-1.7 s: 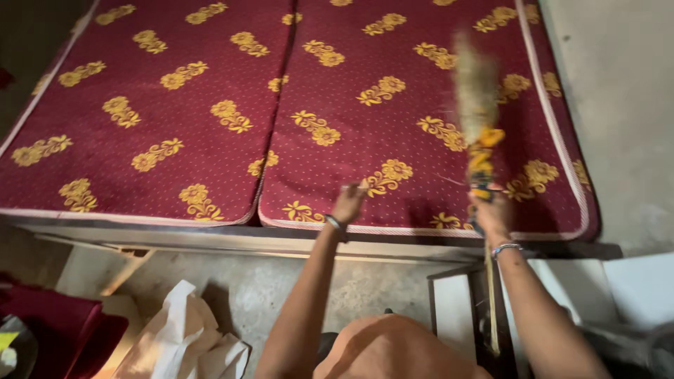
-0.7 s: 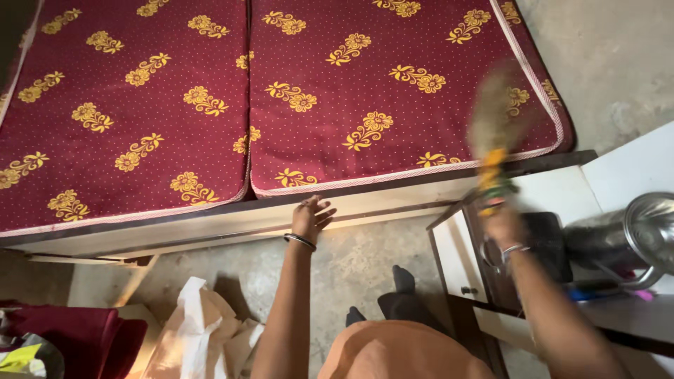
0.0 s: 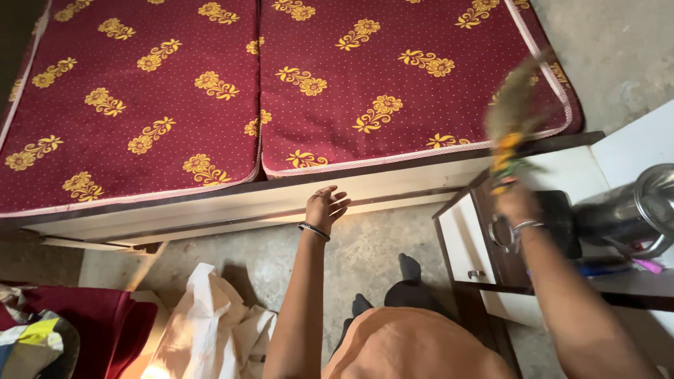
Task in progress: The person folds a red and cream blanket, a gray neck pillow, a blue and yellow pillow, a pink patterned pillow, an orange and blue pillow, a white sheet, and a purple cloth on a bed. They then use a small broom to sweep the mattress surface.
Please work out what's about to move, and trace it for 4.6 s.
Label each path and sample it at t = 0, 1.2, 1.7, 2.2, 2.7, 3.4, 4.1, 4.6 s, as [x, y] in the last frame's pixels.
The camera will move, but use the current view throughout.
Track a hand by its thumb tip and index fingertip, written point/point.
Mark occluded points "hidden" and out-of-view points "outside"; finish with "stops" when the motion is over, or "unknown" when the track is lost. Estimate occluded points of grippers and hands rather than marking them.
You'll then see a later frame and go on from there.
small straw broom with yellow binding: [507, 149] [371, 104] [306, 168] [527, 66] [370, 99] [397, 70] [357, 60] [356, 34]
left hand: [327, 189]/[334, 187] [277, 217]/[280, 214] [292, 191]/[296, 186] [303, 161]/[306, 159] [323, 125]/[327, 121] [328, 76]/[333, 75] [335, 60]/[338, 60] [314, 73]/[319, 72]
right hand: [497, 191]/[500, 196] [407, 140]/[408, 131] [364, 176]/[361, 171] [481, 94]/[487, 95] [405, 115]/[400, 113] [432, 87]/[431, 93] [394, 64]/[394, 69] [384, 54]/[377, 55]

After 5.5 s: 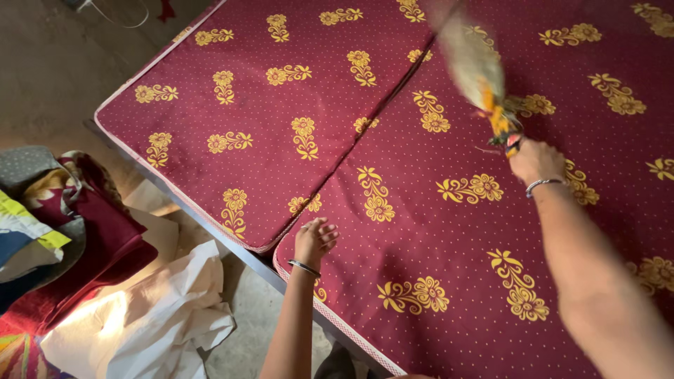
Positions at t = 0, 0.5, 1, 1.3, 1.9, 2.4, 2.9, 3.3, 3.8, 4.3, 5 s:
small straw broom with yellow binding: [494, 111] [359, 192] [346, 210] [338, 220] [338, 200] [333, 141] [215, 175] [233, 142] [240, 60] [178, 83] [159, 82]
left hand: [316, 220]/[324, 221] [341, 195]/[341, 199] [294, 184]/[305, 184] [290, 199]/[304, 200] [250, 234]/[264, 235] [198, 238]/[214, 237] [162, 215]/[179, 215] [137, 196]/[157, 194] [126, 156]/[148, 157] [100, 135]/[121, 137] [91, 125]/[105, 125]
right hand: [513, 150]/[517, 151] [423, 234]/[409, 208] [413, 247]/[397, 221] [405, 246]/[388, 219] [360, 236]/[366, 236] [340, 180]/[348, 184] [257, 195]/[264, 197] [251, 168]/[258, 170] [241, 94]/[245, 98] [211, 109]/[215, 111] [182, 85]/[191, 88]

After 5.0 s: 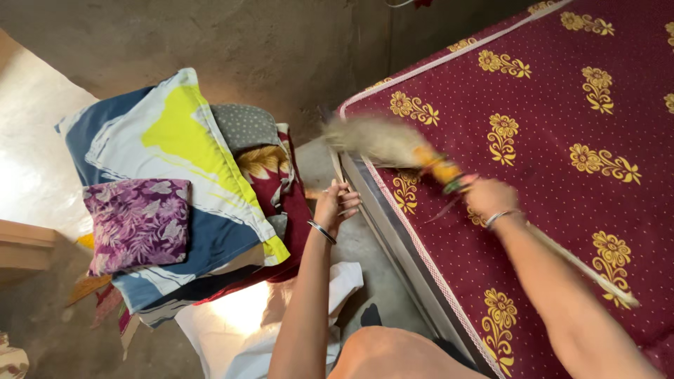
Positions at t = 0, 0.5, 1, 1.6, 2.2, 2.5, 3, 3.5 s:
small straw broom with yellow binding: [435, 164] [425, 160] [575, 119] [562, 138] [509, 144] [622, 200] [627, 206] [542, 239]
left hand: [336, 185]/[347, 187] [339, 181]/[351, 185] [340, 179]/[351, 186] [386, 170]/[395, 178] [407, 171]/[414, 182] [409, 179]/[415, 189] [422, 187]/[427, 197] [456, 205]/[459, 215]
right hand: [472, 192]/[473, 195] [460, 197]/[460, 196] [551, 159]/[560, 162] [569, 173]/[566, 172] [517, 188]/[514, 188] [580, 200]/[581, 198] [602, 261]/[605, 255] [548, 299]/[542, 301]

